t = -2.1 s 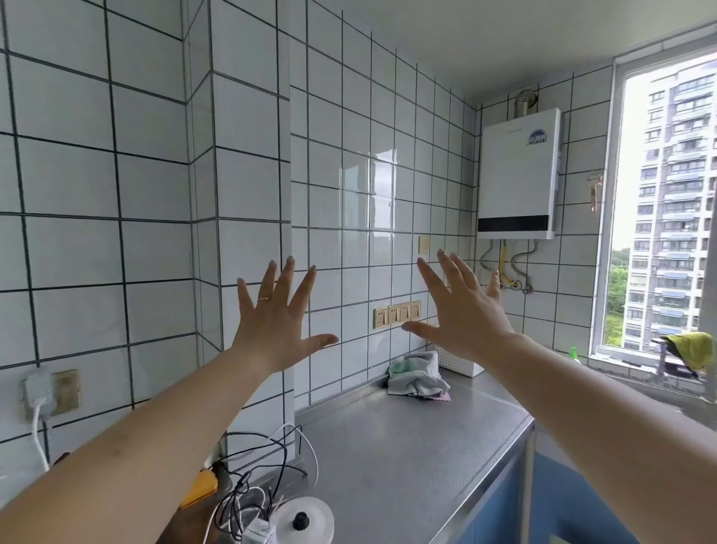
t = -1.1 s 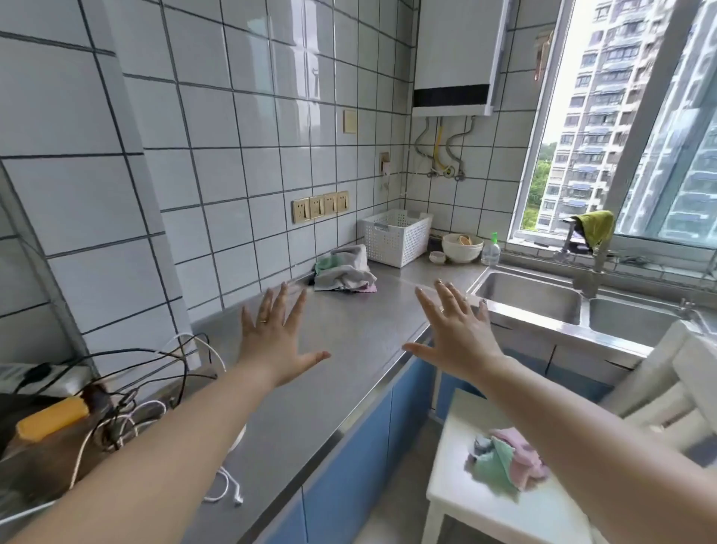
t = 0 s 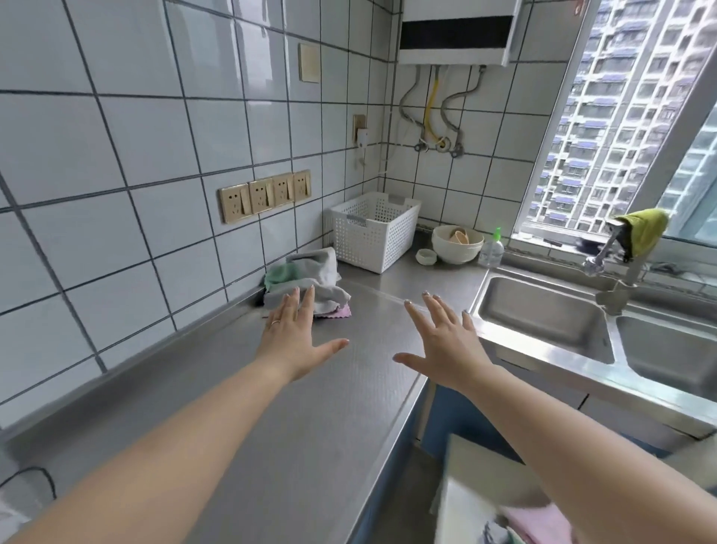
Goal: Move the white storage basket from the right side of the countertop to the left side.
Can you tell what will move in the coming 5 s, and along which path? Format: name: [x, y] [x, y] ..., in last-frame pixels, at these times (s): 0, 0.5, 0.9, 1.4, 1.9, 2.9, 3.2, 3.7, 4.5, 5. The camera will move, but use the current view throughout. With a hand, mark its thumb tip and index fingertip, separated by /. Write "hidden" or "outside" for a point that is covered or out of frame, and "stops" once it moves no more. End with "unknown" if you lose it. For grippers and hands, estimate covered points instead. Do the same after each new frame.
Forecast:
white perforated storage basket: [375, 230] [375, 230] [375, 230] [375, 230] [375, 226] [396, 269] [356, 289] [244, 365] [170, 413] [145, 410]
left hand: [346, 335]/[305, 281] [381, 247]/[343, 235] [383, 212]/[350, 218] [370, 211]/[348, 220] [373, 220]/[349, 225] [372, 269]/[357, 273] [329, 305]/[310, 313] [204, 431]/[197, 427] [130, 487]/[94, 485] [87, 490]/[74, 474]
right hand: [393, 353]/[408, 295] [414, 258]/[434, 232] [407, 209]/[423, 210] [388, 212]/[402, 219] [389, 226]/[390, 225] [450, 281]/[440, 255] [423, 298]/[408, 269] [330, 352]/[304, 325] [264, 368]/[235, 350] [236, 365]/[217, 351]

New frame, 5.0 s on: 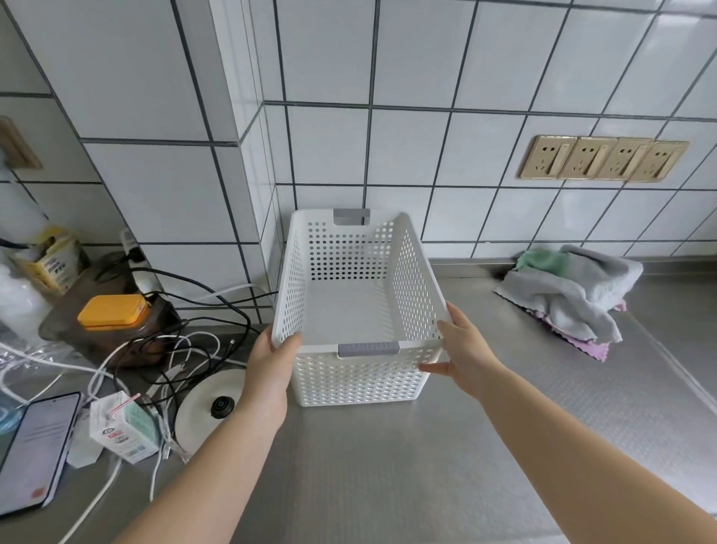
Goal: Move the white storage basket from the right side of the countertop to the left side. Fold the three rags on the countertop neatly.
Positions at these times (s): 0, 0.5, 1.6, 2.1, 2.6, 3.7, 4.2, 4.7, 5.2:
white perforated storage basket: [357, 308] [345, 298] [343, 341] [343, 341] hidden hidden hidden hidden hidden
left hand: [300, 335]/[300, 319] [288, 321]/[286, 308] [496, 454]/[470, 379] outside unknown
right hand: [438, 326]/[432, 300] [426, 316]/[416, 292] [562, 461]/[592, 434] outside unknown

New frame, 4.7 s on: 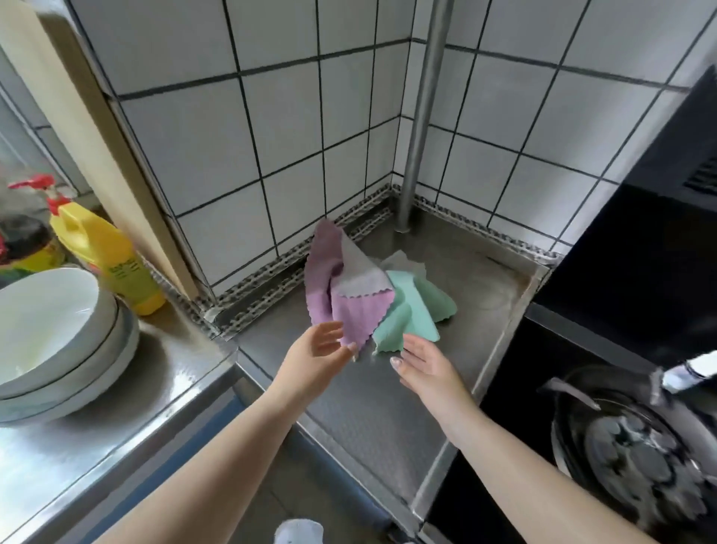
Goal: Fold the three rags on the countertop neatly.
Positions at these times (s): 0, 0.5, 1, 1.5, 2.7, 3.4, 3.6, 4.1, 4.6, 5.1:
purple rag with grey underside: [345, 286] [348, 284] [350, 287] [341, 283] [361, 319] [345, 409] [349, 401] [355, 393] stops
left hand: [355, 342]/[343, 323] [339, 290]/[348, 281] [344, 291]/[347, 292] [339, 245]/[338, 244] [278, 297]/[280, 292] [272, 386]/[250, 399] [281, 359]/[272, 373] [296, 339]/[292, 346] [299, 336]/[298, 317] [338, 397]/[337, 373]
right hand: [389, 360]/[399, 333] [360, 341]/[366, 343] [350, 335]/[352, 339] [377, 296]/[376, 301] [432, 359]/[432, 363] [422, 430]/[426, 437] [429, 404]/[431, 401] [436, 379]/[436, 379] [425, 368]/[430, 353] [357, 410]/[367, 387]

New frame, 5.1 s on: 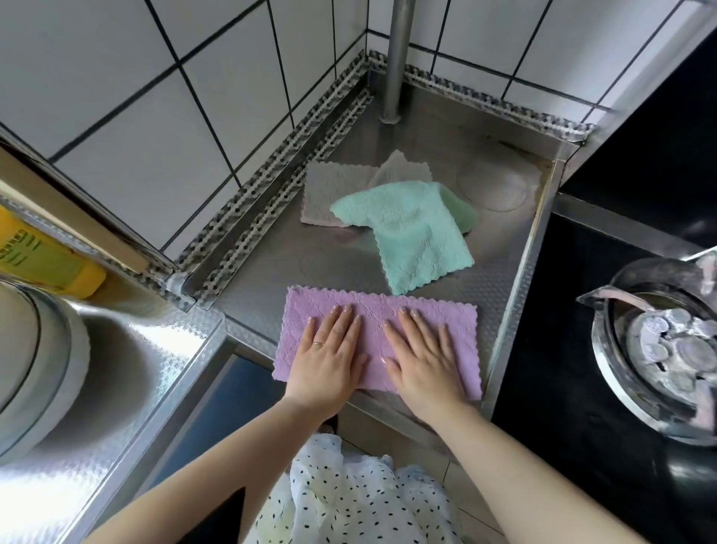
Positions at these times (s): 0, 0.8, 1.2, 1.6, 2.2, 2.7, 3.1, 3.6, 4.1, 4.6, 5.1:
purple rag with grey underside: [378, 341] [373, 344] [358, 350] [363, 358] [361, 362] [354, 321] [347, 311] [345, 308] [342, 309] [344, 310] [307, 298]
left hand: [363, 354]/[353, 324] [363, 384]/[365, 386] [289, 346]/[293, 348] [313, 412]/[348, 371] [330, 389]/[344, 364] [313, 337]/[312, 325] [304, 323]/[306, 286] [316, 315]/[316, 290] [335, 323]/[322, 293] [296, 312]/[297, 289] [269, 288]/[274, 255]
right hand: [387, 362]/[390, 331] [379, 299]/[371, 301] [380, 309]/[381, 307] [410, 367]/[385, 352] [423, 448]/[386, 388] [387, 323]/[389, 327] [376, 297]/[385, 302] [371, 291]/[381, 268] [345, 319]/[350, 279] [384, 311]/[392, 288] [348, 322]/[339, 310]

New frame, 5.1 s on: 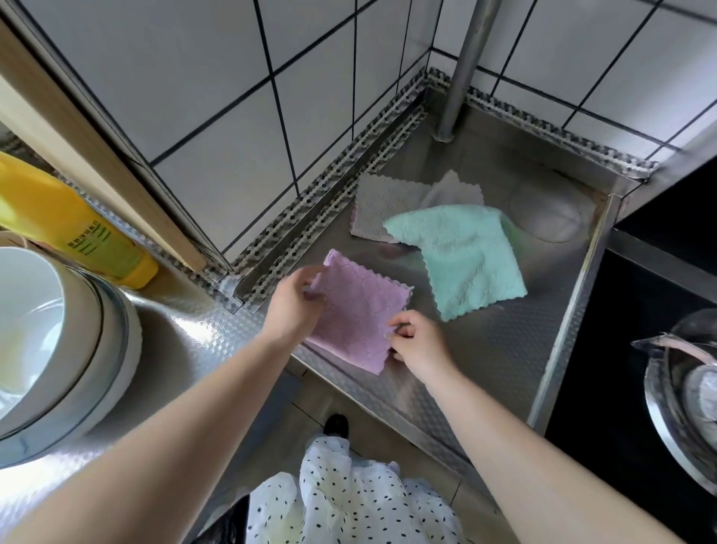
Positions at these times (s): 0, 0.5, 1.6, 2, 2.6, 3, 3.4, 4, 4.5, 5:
purple rag with grey underside: [356, 312] [327, 294] stops
mint green and pink two-sided rag: [464, 254] [464, 254] [462, 235] [512, 186] [584, 54] [518, 238] [468, 335] [452, 377] [442, 355] [444, 357]
left hand: [317, 297]/[324, 264] [285, 284]/[298, 251] [397, 203]/[413, 189] [437, 112]/[443, 103] outside [434, 226]/[418, 221] [376, 389]/[375, 373] [370, 338]/[368, 315] [384, 300]/[371, 277] [403, 327]/[412, 302]
right hand: [390, 340]/[385, 327] [359, 322]/[349, 309] [494, 274]/[490, 268] [636, 142]/[618, 133] outside [655, 283]/[621, 268] [567, 411]/[557, 417] [563, 385]/[551, 379] [540, 342]/[526, 339] [495, 345]/[489, 325]

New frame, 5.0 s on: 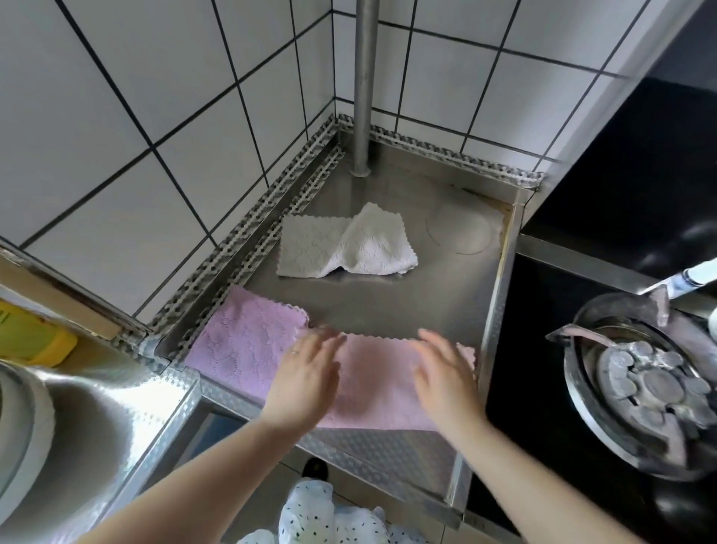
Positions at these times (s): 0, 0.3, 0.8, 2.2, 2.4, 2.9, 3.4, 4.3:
mint green and pink two-sided rag: [378, 381] [378, 381] [378, 381] [383, 402] [379, 415] [389, 387] [394, 361] [390, 356]
left hand: [330, 360]/[338, 335] [360, 395]/[351, 365] [359, 410]/[360, 383] [317, 450]/[352, 419] [309, 474]/[345, 441] [343, 417]/[333, 410] [359, 349]/[359, 306] [367, 362]/[364, 335]
right hand: [421, 363]/[414, 345] [369, 409]/[371, 374] [398, 394]/[401, 367] [420, 494]/[391, 436] [425, 524]/[390, 454] [415, 425]/[422, 444] [432, 354]/[434, 363] [389, 371]/[393, 339]

